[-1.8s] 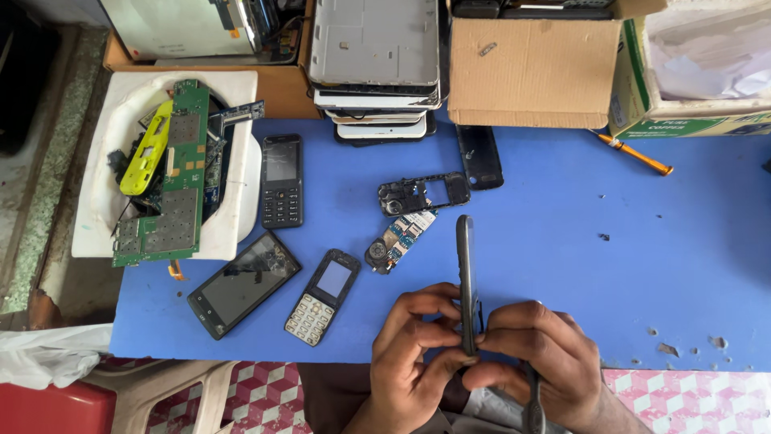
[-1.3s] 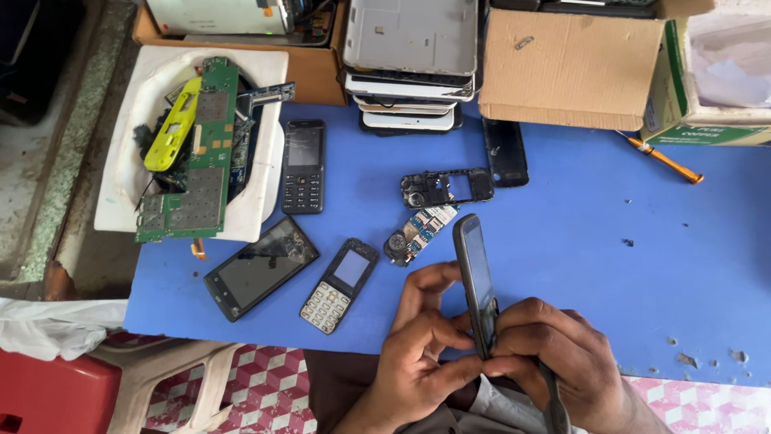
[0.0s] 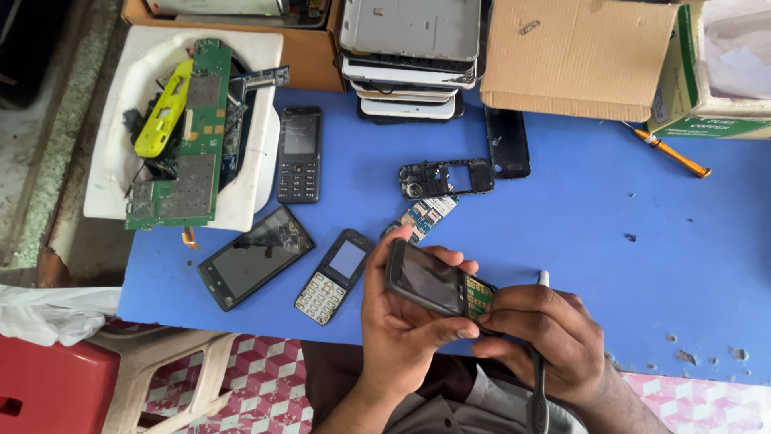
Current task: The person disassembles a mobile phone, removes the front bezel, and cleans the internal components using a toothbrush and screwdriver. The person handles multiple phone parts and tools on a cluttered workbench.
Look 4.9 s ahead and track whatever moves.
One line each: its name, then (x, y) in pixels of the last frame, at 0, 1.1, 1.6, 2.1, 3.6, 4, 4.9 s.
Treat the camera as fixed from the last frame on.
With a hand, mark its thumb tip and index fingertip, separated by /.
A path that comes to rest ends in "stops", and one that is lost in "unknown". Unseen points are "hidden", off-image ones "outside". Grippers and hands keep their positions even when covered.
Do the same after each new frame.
grey and white toothbrush: (538, 362) (547, 360) (548, 358) (555, 353) stops
left hand: (473, 332)/(412, 230) (457, 322)/(415, 245) (459, 325)/(410, 241) (421, 300)/(402, 226) (451, 314)/(420, 213) (450, 313)/(418, 211) (449, 307)/(416, 204)
right hand: (472, 345)/(493, 317) (491, 309)/(511, 308) (492, 308)/(512, 305) (483, 364)/(506, 293) (479, 335)/(500, 316) (477, 338)/(498, 316) (480, 341)/(504, 321)

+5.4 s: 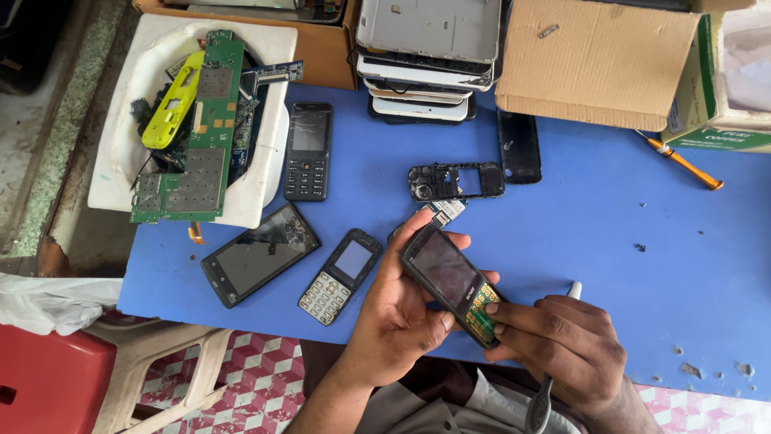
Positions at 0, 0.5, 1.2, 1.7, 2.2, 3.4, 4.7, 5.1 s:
black phone with exposed green keypad board: (454, 286) (453, 283) (453, 281) (453, 284) (456, 286) (460, 291) (448, 263) (449, 271)
grey and white toothbrush: (553, 365) (552, 364) (549, 364) (544, 371) (545, 373) (558, 376) (595, 228) (561, 226)
left hand: (449, 316)/(424, 215) (448, 318)/(424, 213) (457, 322)/(421, 208) (453, 320)/(422, 208) (455, 324)/(424, 212) (459, 325)/(433, 216) (463, 296)/(399, 202) (464, 304)/(403, 208)
right hand: (481, 349)/(503, 329) (479, 350)/(501, 328) (479, 351)/(503, 331) (477, 351)/(504, 340) (478, 355)/(506, 345) (487, 360)/(516, 345) (588, 243)/(570, 193) (555, 245)/(545, 193)

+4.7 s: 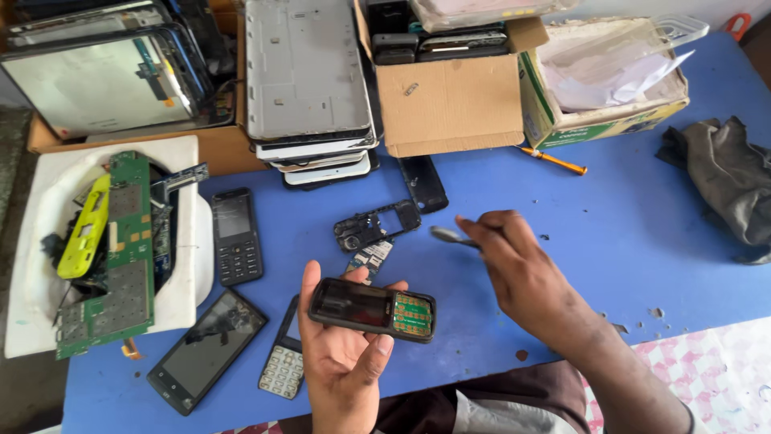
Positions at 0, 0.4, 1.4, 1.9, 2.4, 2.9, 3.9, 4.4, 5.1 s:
black phone with exposed green keypad board: (372, 310) (375, 316) (366, 311) (352, 304) (351, 305) (354, 309) (367, 311) (378, 317) (363, 306)
grey and white toothbrush: (488, 245) (463, 249) (443, 243) stops
orange screwdriver: (552, 159) (552, 159) (531, 166) (499, 293) (457, 323) (450, 329) (451, 345) (456, 337) (433, 346)
left hand: (390, 337)/(317, 264) (391, 345)/(322, 268) (383, 335)/(316, 270) (370, 325)/(303, 273) (372, 326)/(295, 275) (376, 330)/(303, 278) (391, 331)/(328, 284) (400, 334)/(351, 285) (384, 326)/(321, 279)
right hand: (488, 258)/(460, 220) (464, 266)/(442, 225) (544, 174)/(539, 165) (502, 302)/(495, 284) (447, 328)/(450, 306) (441, 335)/(442, 316) (440, 346)/(445, 323) (455, 355)/(442, 329) (424, 342)/(434, 331)

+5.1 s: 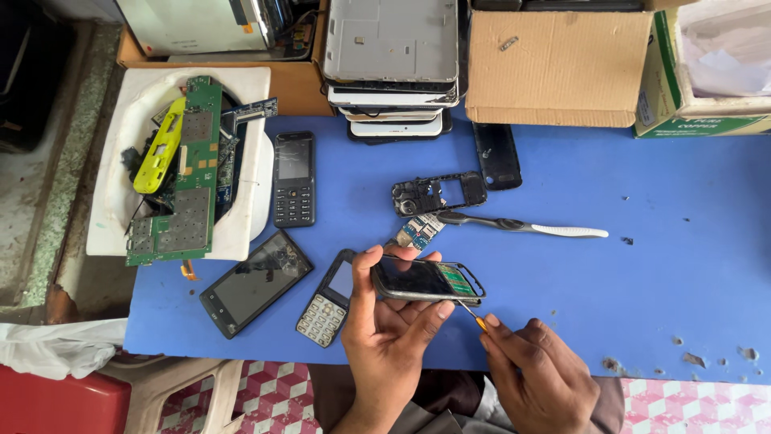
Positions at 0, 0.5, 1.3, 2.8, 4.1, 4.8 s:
black phone with exposed green keypad board: (426, 278) (425, 281) (426, 284) (443, 281) (438, 294) (433, 288)
orange screwdriver: (490, 333) (497, 335) (500, 330) (527, 329) (529, 339) (516, 326)
left hand: (445, 303)/(386, 243) (444, 305)/(375, 237) (442, 311)/(382, 233) (445, 326)/(398, 250) (431, 313)/(398, 261) (429, 301)/(398, 254)
right hand: (483, 327)/(497, 319) (489, 335)/(504, 329) (484, 332)/(501, 327) (511, 334)/(509, 311) (513, 346)/(521, 322) (498, 330)/(509, 306)

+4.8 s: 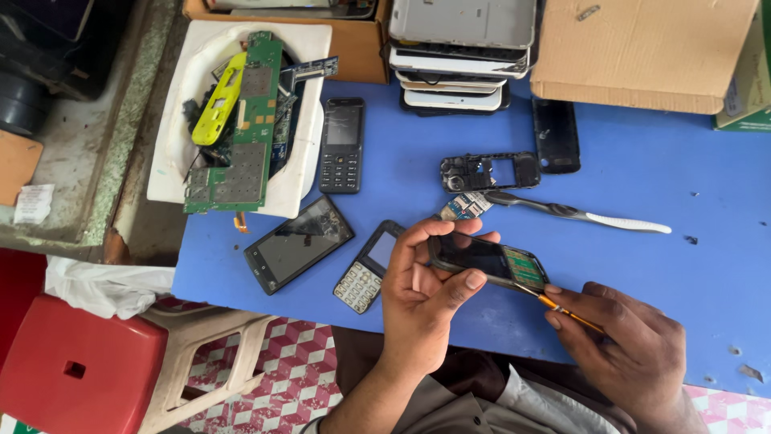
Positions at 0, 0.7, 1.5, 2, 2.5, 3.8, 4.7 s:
left hand: (481, 274)/(453, 225) (479, 273)/(453, 223) (495, 281)/(467, 225) (495, 281)/(467, 224) (504, 284)/(471, 226) (494, 276)/(463, 219) (487, 269)/(459, 217)
right hand: (545, 314)/(561, 291) (544, 316)/(556, 293) (566, 316)/(570, 297) (565, 317)/(576, 299) (567, 320)/(571, 304) (561, 314)/(582, 315) (538, 315)/(549, 303)

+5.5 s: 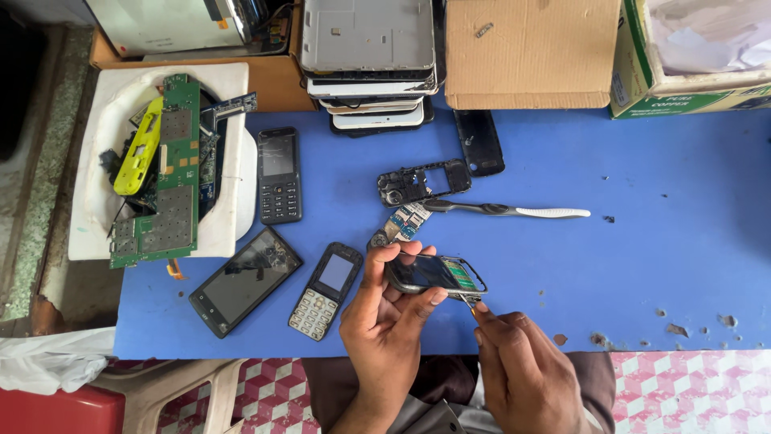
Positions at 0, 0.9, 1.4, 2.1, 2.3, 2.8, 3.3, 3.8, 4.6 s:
black phone with exposed green keypad board: (435, 275) (441, 277) (439, 275) (447, 279) (447, 279) (445, 274) (435, 277) (448, 289) (447, 286)
orange screwdriver: (482, 321) (500, 320) (498, 312) (485, 310) (483, 314) (464, 321) (500, 321) (507, 315) (517, 330)
left hand: (440, 290)/(401, 240) (442, 291)/(401, 238) (435, 286)/(398, 231) (440, 294)/(410, 238) (441, 296)/(405, 236) (443, 298)/(400, 239) (428, 292)/(385, 234) (440, 305)/(402, 238) (447, 312)/(408, 241)
right hand: (480, 331)/(480, 310) (491, 324)/(505, 322) (475, 309)/(501, 312) (468, 308)/(488, 305) (468, 311)/(484, 305) (457, 319)/(468, 315) (497, 320)/(504, 299) (460, 336)/(473, 296) (462, 312)/(475, 301)

